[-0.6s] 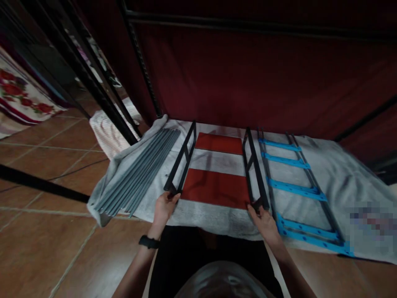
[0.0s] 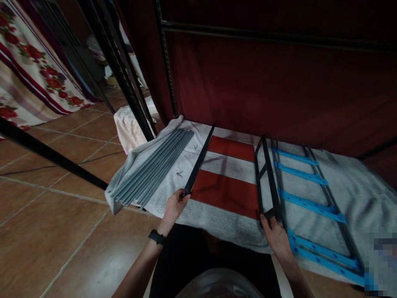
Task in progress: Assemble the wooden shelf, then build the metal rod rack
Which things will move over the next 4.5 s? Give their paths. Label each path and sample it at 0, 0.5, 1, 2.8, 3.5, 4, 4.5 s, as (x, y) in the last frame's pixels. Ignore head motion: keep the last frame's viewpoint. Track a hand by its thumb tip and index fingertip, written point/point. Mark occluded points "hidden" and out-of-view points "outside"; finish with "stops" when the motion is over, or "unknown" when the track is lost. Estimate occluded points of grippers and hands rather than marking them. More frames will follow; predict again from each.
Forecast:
right hand: (264, 222)/(260, 218) (233, 218)/(229, 217) (181, 168)/(180, 170) (184, 170)/(183, 170) stops

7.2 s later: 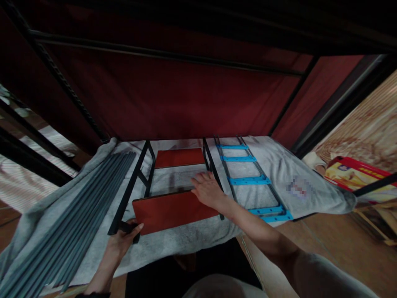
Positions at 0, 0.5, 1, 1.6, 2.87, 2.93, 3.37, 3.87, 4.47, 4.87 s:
black metal side frame: (141, 176) (143, 178) (144, 178) hidden (136, 184) stops
wide red-brown wooden board: (177, 209) (179, 210) (180, 213) (183, 216) (174, 226) stops
left hand: (146, 222)/(140, 224) (143, 225)/(138, 226) (143, 230)/(140, 228) unknown
right hand: (193, 192)/(190, 185) (223, 196)/(212, 188) (217, 202)/(213, 198) (182, 215)/(178, 209) (143, 223)/(126, 222) (144, 223)/(126, 222) stops

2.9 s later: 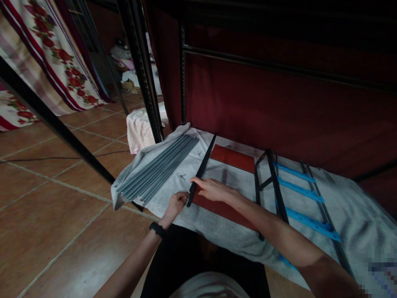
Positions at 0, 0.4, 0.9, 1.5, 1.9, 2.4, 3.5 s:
left hand: (187, 197)/(189, 201) (191, 198)/(188, 199) (190, 195)/(188, 198) (191, 194)/(189, 198) (190, 197)/(189, 199) (191, 201)/(194, 190) (202, 189)/(209, 173)
right hand: (201, 193)/(191, 185) (202, 192)/(192, 183) (203, 192)/(192, 182) (203, 192)/(192, 182) (202, 192)/(192, 183) (199, 193)/(188, 182) (266, 219)/(260, 214)

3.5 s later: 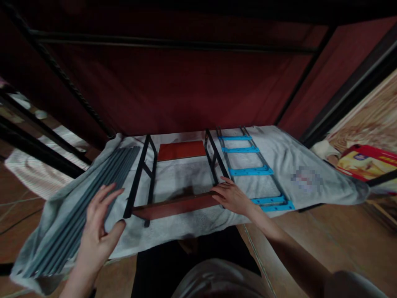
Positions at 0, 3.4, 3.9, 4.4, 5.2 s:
left hand: (132, 211)/(130, 190) (219, 189)/(227, 185) stops
right hand: (214, 197)/(210, 194) (225, 199)/(221, 197) (222, 201)/(221, 197) (224, 198)/(220, 198) (224, 199)/(223, 201)

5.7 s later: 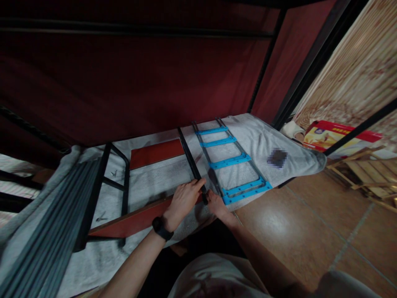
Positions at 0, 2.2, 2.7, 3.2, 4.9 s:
wide red-brown wooden board: (150, 215) (147, 214) (147, 215) (150, 217) (162, 204)
left hand: (197, 192)/(205, 185) (194, 188)/(203, 180) (195, 188)/(204, 181) (197, 192)/(207, 184) (115, 248)/(122, 248)

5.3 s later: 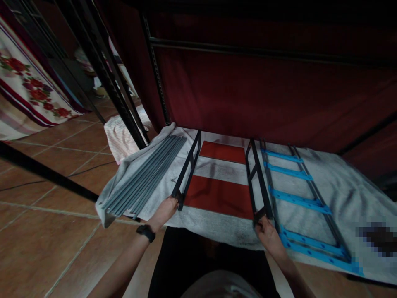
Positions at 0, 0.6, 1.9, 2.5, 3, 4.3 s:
left hand: (177, 204)/(179, 207) (177, 204)/(178, 206) (176, 202)/(177, 202) (176, 202)/(179, 200) (175, 203)/(176, 204) (184, 202)/(186, 197)
right hand: (259, 226)/(255, 219) (261, 221)/(257, 220) (262, 221)/(258, 220) (264, 222)/(260, 219) (226, 193)/(224, 185) (225, 189)/(224, 186)

